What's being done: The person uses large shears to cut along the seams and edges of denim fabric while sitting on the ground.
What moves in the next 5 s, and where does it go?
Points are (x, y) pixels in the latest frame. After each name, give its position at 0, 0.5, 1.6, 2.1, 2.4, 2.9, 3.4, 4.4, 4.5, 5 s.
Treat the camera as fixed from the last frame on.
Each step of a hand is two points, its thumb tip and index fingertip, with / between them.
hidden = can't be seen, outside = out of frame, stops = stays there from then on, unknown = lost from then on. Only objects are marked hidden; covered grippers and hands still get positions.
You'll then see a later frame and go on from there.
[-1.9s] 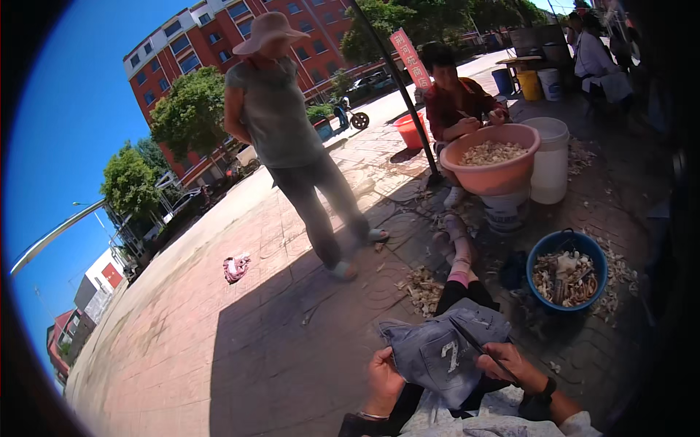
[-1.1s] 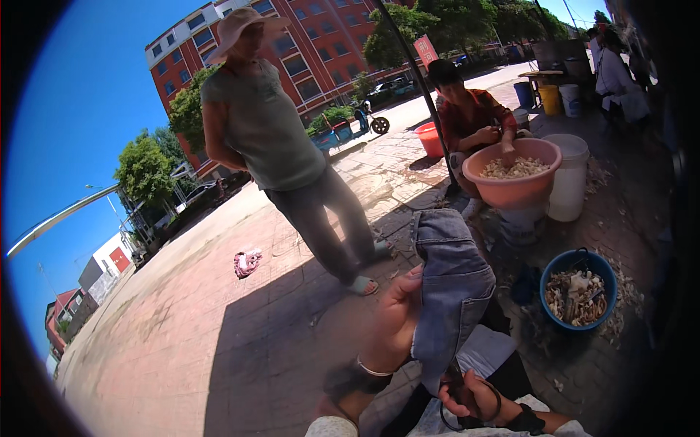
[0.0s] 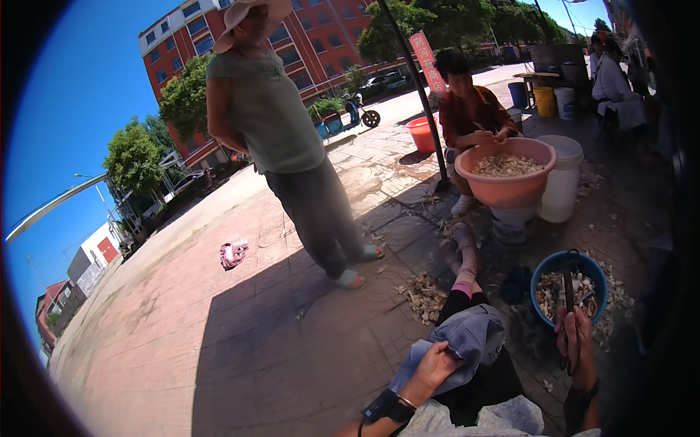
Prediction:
denim piece with a number 7 pocket: (468, 341) (463, 346) (470, 350) (472, 357) (472, 361) (474, 360) (477, 360) stops
large black shears: (571, 317) (537, 257) (503, 345) (489, 361) (483, 372) (480, 383) (493, 374) (476, 388) stops
left hand: (446, 343)/(460, 338) (442, 364)/(450, 361) (448, 367)/(452, 366) (452, 375)/(456, 377) (445, 378)/(448, 379) (442, 376)/(445, 376) (442, 376)/(444, 377) (442, 374)/(444, 373) stops
right hand: (569, 313)/(558, 318) (546, 237)/(528, 251) (491, 364)/(503, 349) (481, 374)/(492, 369) (472, 381)/(481, 377) (473, 396)/(484, 383) (485, 393)/(502, 372) (481, 394)/(471, 401) stops

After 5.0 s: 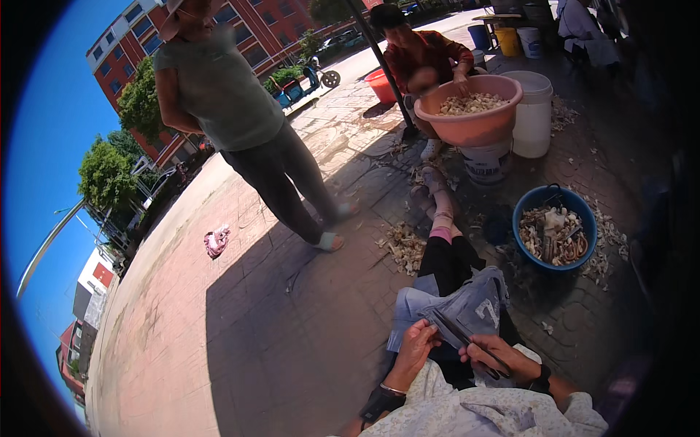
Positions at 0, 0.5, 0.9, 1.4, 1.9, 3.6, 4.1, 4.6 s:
denim piece with a number 7 pocket: (470, 308) (467, 309) (465, 308) (464, 308) (463, 307) (458, 309) stops
large black shears: (466, 341) (478, 348) (476, 349) (474, 349) (473, 351) (467, 351) (470, 355) (477, 334)
right hand: (470, 347)/(463, 357) (484, 352)/(476, 368) (481, 355)/(473, 368) (479, 354)/(476, 370) (475, 355)/(471, 368) (474, 353)/(469, 371) (461, 363)/(467, 363) (487, 330)/(474, 349)

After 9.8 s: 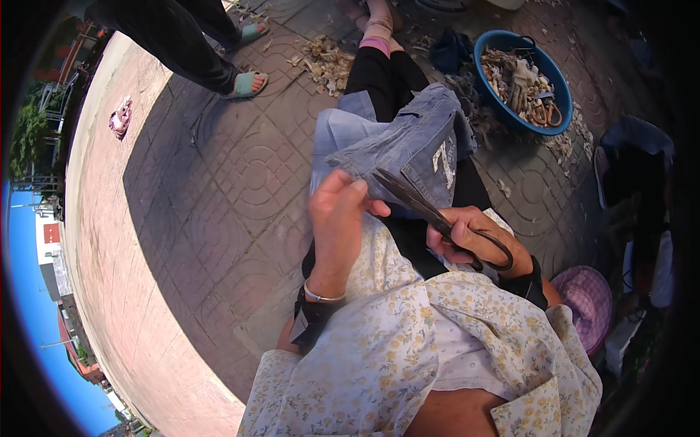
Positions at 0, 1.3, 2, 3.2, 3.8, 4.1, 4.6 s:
right hand: (459, 224)/(440, 249) (454, 225)/(439, 253) (457, 221)/(436, 246) (441, 230)/(433, 250) (457, 229)/(439, 249) stops

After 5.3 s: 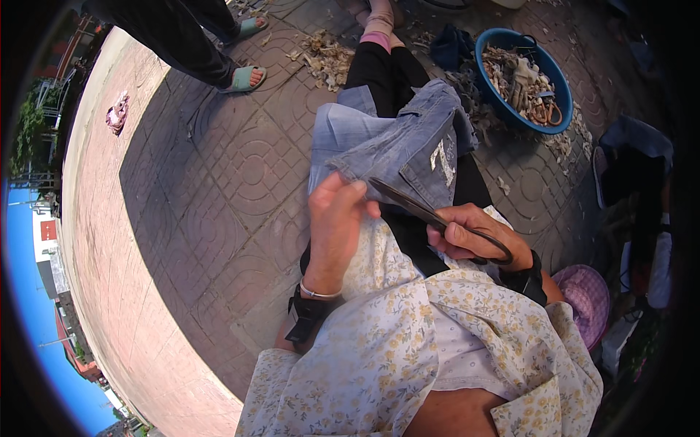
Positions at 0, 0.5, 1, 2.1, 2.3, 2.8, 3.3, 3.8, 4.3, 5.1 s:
large black shears: (437, 221) (426, 216) (435, 217) (426, 218) (424, 211) (433, 221) (434, 222) (432, 221) (429, 221) (438, 220)
left hand: (360, 183)/(369, 170) (375, 193)/(382, 183) (350, 177)/(357, 165) (358, 184)/(359, 187) (368, 190)/(373, 184) (354, 182)/(359, 169) (354, 183)/(356, 171) (353, 184)/(360, 171) (359, 185)/(363, 173) (360, 186)/(358, 175)
right hand: (448, 227)/(445, 250) (431, 230)/(435, 244) (456, 223)/(438, 245) (444, 225)/(431, 246) (430, 222)/(433, 239) (453, 228)/(437, 250) (453, 230)/(441, 253) (451, 227)/(437, 250) (443, 232)/(437, 249) (455, 224)/(441, 247)

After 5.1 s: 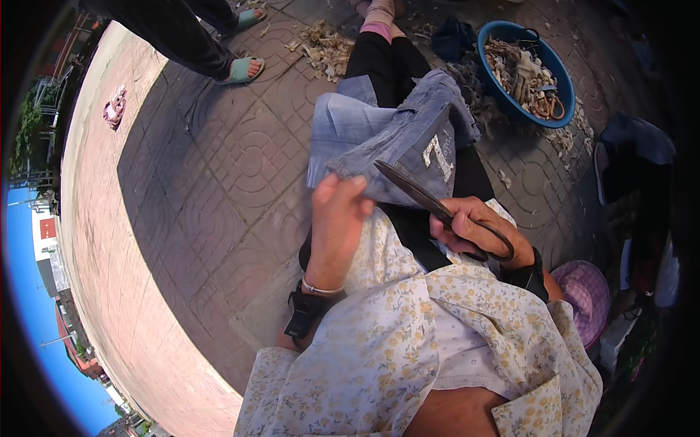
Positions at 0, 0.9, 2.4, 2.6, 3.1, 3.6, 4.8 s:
large black shears: (442, 212) (439, 217) (426, 216) (430, 217) (437, 218) (438, 214) (447, 217)
right hand: (460, 216)/(444, 240) (452, 224)/(447, 246) (430, 234)/(437, 238) (437, 235)/(439, 238) (466, 236)/(441, 241) (440, 238)/(446, 231) (473, 226)/(448, 243)

